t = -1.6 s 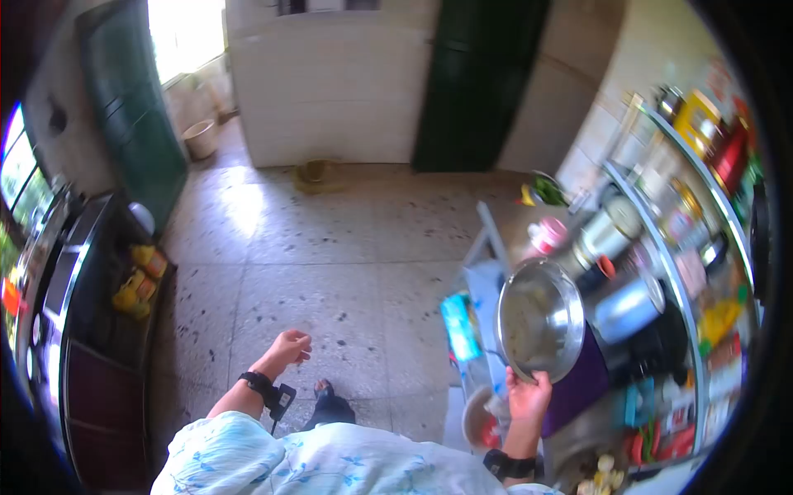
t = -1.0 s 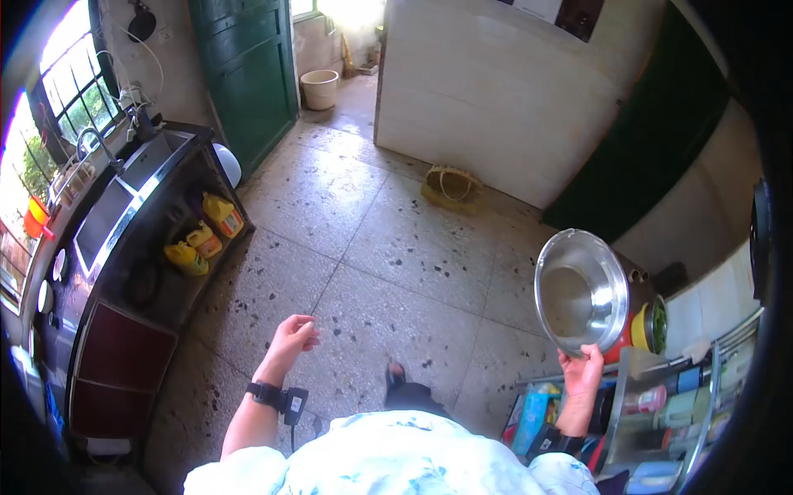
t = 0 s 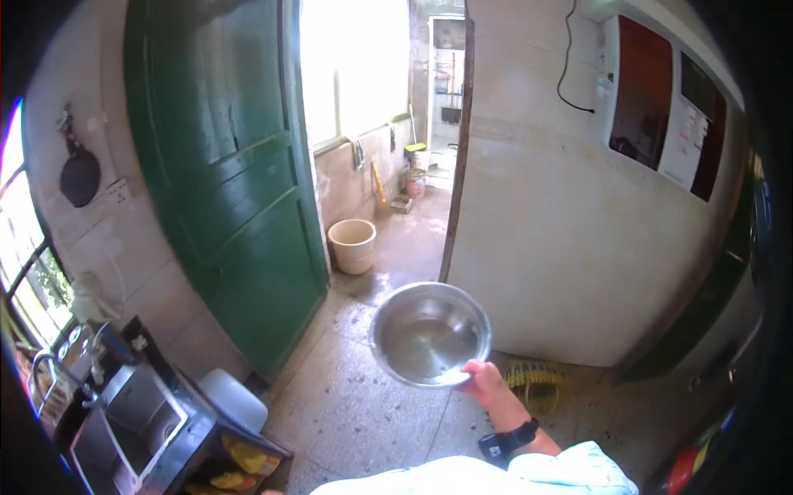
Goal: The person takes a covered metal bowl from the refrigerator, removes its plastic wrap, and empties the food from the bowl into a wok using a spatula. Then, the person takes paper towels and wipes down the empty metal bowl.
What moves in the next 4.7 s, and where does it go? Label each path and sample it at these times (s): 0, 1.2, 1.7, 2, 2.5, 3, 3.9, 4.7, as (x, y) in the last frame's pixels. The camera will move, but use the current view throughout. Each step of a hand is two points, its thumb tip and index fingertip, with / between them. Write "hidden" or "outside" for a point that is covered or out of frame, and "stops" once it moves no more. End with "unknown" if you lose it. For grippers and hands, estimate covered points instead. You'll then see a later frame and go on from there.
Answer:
round metal bowl: (430, 334) (409, 161) (424, 149) (413, 139) (392, 151) (418, 140) (423, 135) (430, 125)
left hand: (286, 492)/(289, 494) (318, 246)/(319, 246) (415, 154)/(421, 160) (409, 149)/(413, 150) (387, 154)/(389, 155) (414, 142)/(416, 143) (419, 137)/(420, 138) (429, 126)/(430, 126)
right hand: (464, 363)/(455, 363) (417, 171)/(415, 172) (426, 159)/(428, 160) (418, 145)/(421, 147) (461, 153)/(460, 154) (463, 140)/(462, 143) (470, 112)/(470, 113) (494, 110)/(496, 111)

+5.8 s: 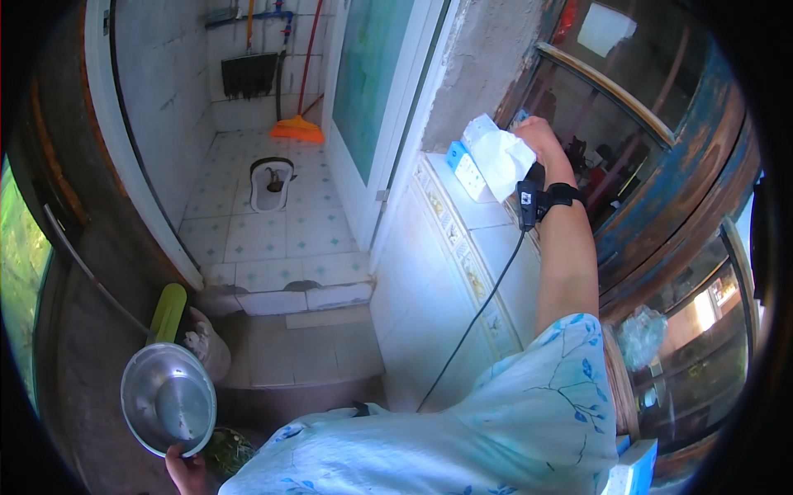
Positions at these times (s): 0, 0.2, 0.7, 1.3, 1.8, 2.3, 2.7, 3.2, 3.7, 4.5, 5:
round metal bowl: (169, 400) (168, 401) (168, 403) (169, 402) (169, 401) (168, 397) (172, 381) (178, 417) outside outside outside
white paper towel: (502, 157) (500, 170) (492, 158) (490, 169) (492, 166) (522, 122) (432, 117) (242, 288) (176, 420) (142, 453) (134, 442)
left hand: (178, 441)/(178, 441) (182, 444)/(182, 445) (181, 448)/(181, 449) (178, 445)/(179, 445) (180, 444)/(181, 442) (176, 441)/(176, 441) (177, 428)/(178, 421) (203, 461)/(199, 453) outside outside outside
right hand: (514, 130)/(512, 126) (505, 146)/(496, 140) (509, 136)/(504, 132) (501, 144)/(490, 136) (507, 146)/(498, 140) (550, 94)/(552, 94) (457, 68)/(449, 79) (234, 271)/(234, 283) (163, 415)/(166, 406) (139, 447)/(132, 443) (130, 440)/(129, 440)

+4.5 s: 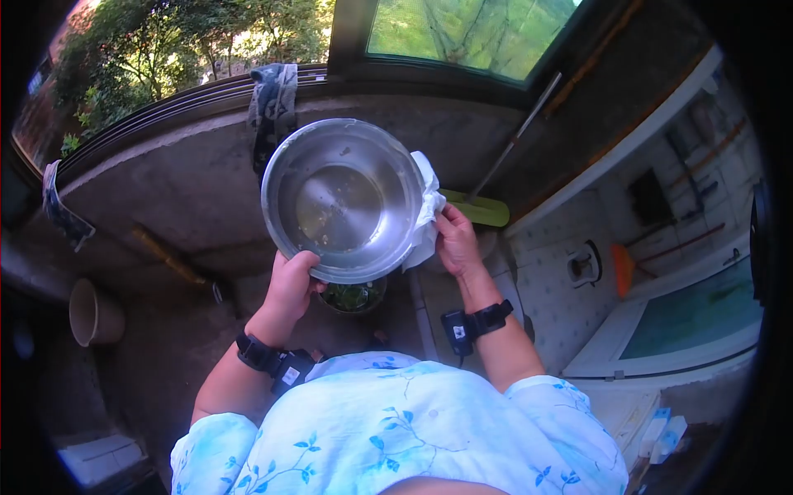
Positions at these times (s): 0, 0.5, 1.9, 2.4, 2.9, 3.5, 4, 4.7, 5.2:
round metal bowl: (343, 200) (355, 202) (328, 252) (312, 250) (343, 235) (366, 249) (372, 250) (339, 241) (344, 249)
white paper towel: (424, 208) (431, 197) (411, 202) (462, 213) (389, 203) (381, 183) (355, 208) (374, 237) (398, 221)
left hand: (316, 253)/(322, 243) (317, 255)/(319, 237) (292, 287)/(301, 276) (283, 296)/(290, 285) (315, 281)/(298, 242) (341, 287)/(329, 251) (346, 275)/(333, 242) (317, 273)/(307, 236) (313, 289)/(310, 259)
right hand: (436, 206)/(431, 196) (435, 193)/(431, 190) (445, 187)/(432, 175) (472, 221)/(465, 199) (393, 190)/(393, 187) (378, 177)/(378, 169) (357, 194)/(354, 187) (386, 221)/(375, 212) (418, 203)/(412, 187)

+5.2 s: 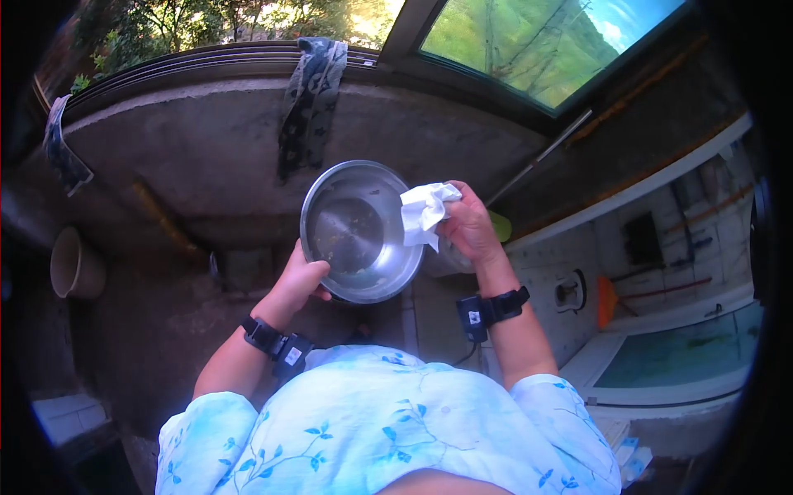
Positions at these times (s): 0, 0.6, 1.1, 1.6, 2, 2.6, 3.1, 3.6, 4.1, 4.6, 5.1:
round metal bowl: (363, 231) (375, 237) (371, 235) (370, 209) (360, 214) (353, 228) (358, 231) (359, 223) (383, 218) (388, 210) (382, 219)
white paper towel: (425, 212) (421, 188) (413, 214) (378, 251) (367, 257) (410, 208) (411, 210) (379, 193) (347, 188) (368, 212) (348, 206)
left hand: (327, 265)/(325, 236) (335, 261)/(337, 235) (330, 258)/(328, 219) (332, 238)/(316, 195) (327, 244)/(311, 202) (321, 258)/(318, 232) (327, 261)/(324, 239) (332, 254)/(318, 217) (345, 255)/(342, 227) (349, 247)/(344, 209) (341, 254)/(329, 201)
right hand: (448, 198)/(443, 182) (435, 196)/(432, 194) (426, 232)/(416, 228) (389, 252)/(382, 246) (380, 250)/(367, 244) (430, 213)/(429, 198) (422, 203)/(427, 194) (383, 194)/(393, 187) (350, 185)/(348, 175) (385, 208)/(377, 199) (358, 202)/(354, 195)

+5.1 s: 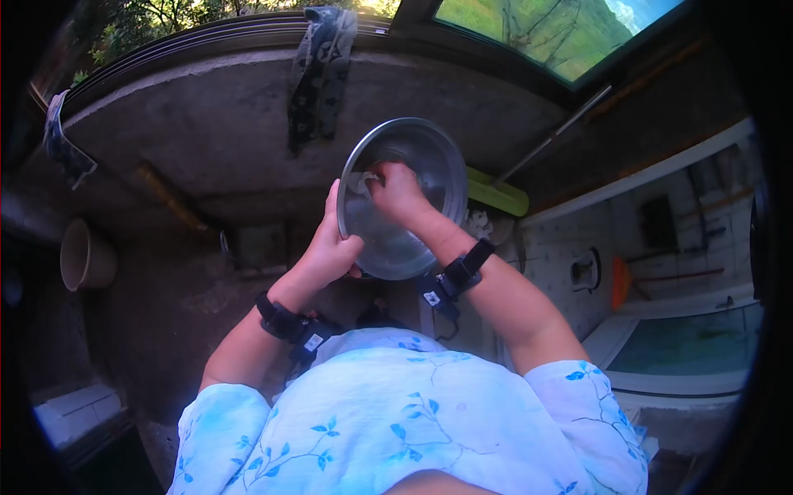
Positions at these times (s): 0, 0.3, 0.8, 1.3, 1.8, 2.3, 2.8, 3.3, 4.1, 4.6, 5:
round metal bowl: (401, 198) (386, 184) (390, 195) (387, 185) (383, 184) (384, 165) (384, 186) (314, 207) (257, 216) (264, 141) (286, 118)
white paper towel: (362, 183) (393, 196) (387, 159) (367, 164) (401, 157) (362, 203) (382, 151) (426, 165) (324, 206) stops
left hand: (356, 239)/(340, 178) (346, 226)/(325, 164) (346, 240)/(320, 177) (339, 236)/(317, 174) (335, 232)/(309, 170) (339, 219)/(312, 159) (349, 231)/(320, 172) (291, 251)/(282, 222) (241, 269)/(235, 246) (232, 167)/(239, 158) (256, 142)/(261, 133)
right hand: (373, 179)/(367, 171) (405, 199)/(399, 189) (398, 163)/(393, 151) (381, 162)/(376, 149) (406, 167)/(400, 160) (361, 198)/(363, 191) (383, 144)/(370, 132) (443, 160)/(430, 144) (421, 210)/(420, 205) (511, 235)/(513, 233) (567, 285)/(574, 284)

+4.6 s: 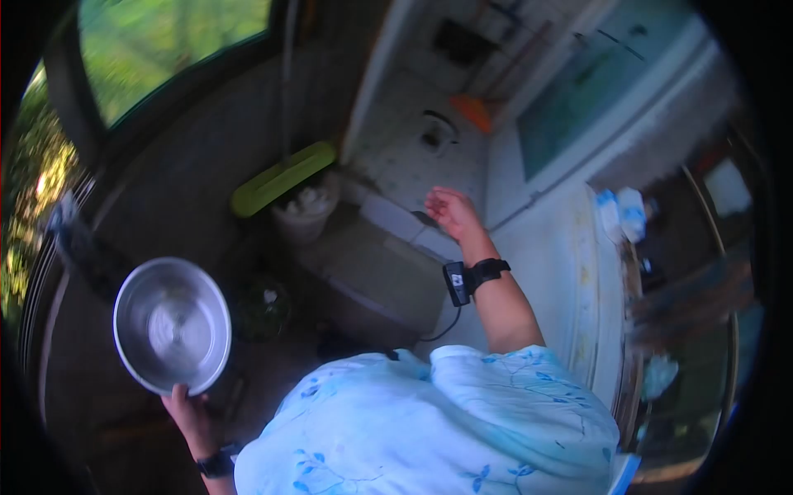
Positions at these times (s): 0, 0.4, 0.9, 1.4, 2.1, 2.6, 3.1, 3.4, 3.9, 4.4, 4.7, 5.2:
round metal bowl: (172, 327) (154, 277) (193, 288) (214, 289) (209, 290) (153, 353) (158, 353) (151, 351) (137, 357) (154, 328) (155, 316) (152, 301)
white paper towel: hidden hidden (547, 201) (559, 207) (580, 171) (244, 273) (197, 330) (173, 363) (142, 413) (138, 397) (122, 407) (129, 403)
left hand: (182, 380)/(173, 364) (157, 326)/(151, 313) (201, 325)/(195, 318) (217, 323)/(213, 315) (211, 327)/(209, 317) (164, 387)/(159, 376) (172, 401)/(166, 382) (168, 400)/(163, 379) (155, 398)/(150, 386) (139, 391)/(149, 384) (133, 409)/(137, 416) (130, 413)/(130, 411)
right hand: (437, 189)/(434, 185) (513, 188)/(515, 182) (564, 210)/(570, 209) (573, 216)/(577, 219) (592, 185)/(593, 174) (249, 262)/(245, 247) (180, 367)/(172, 362) (172, 350)/(166, 351) (160, 303)/(144, 311) (177, 303)/(167, 300) (178, 299)/(170, 293) (182, 287)/(172, 278)

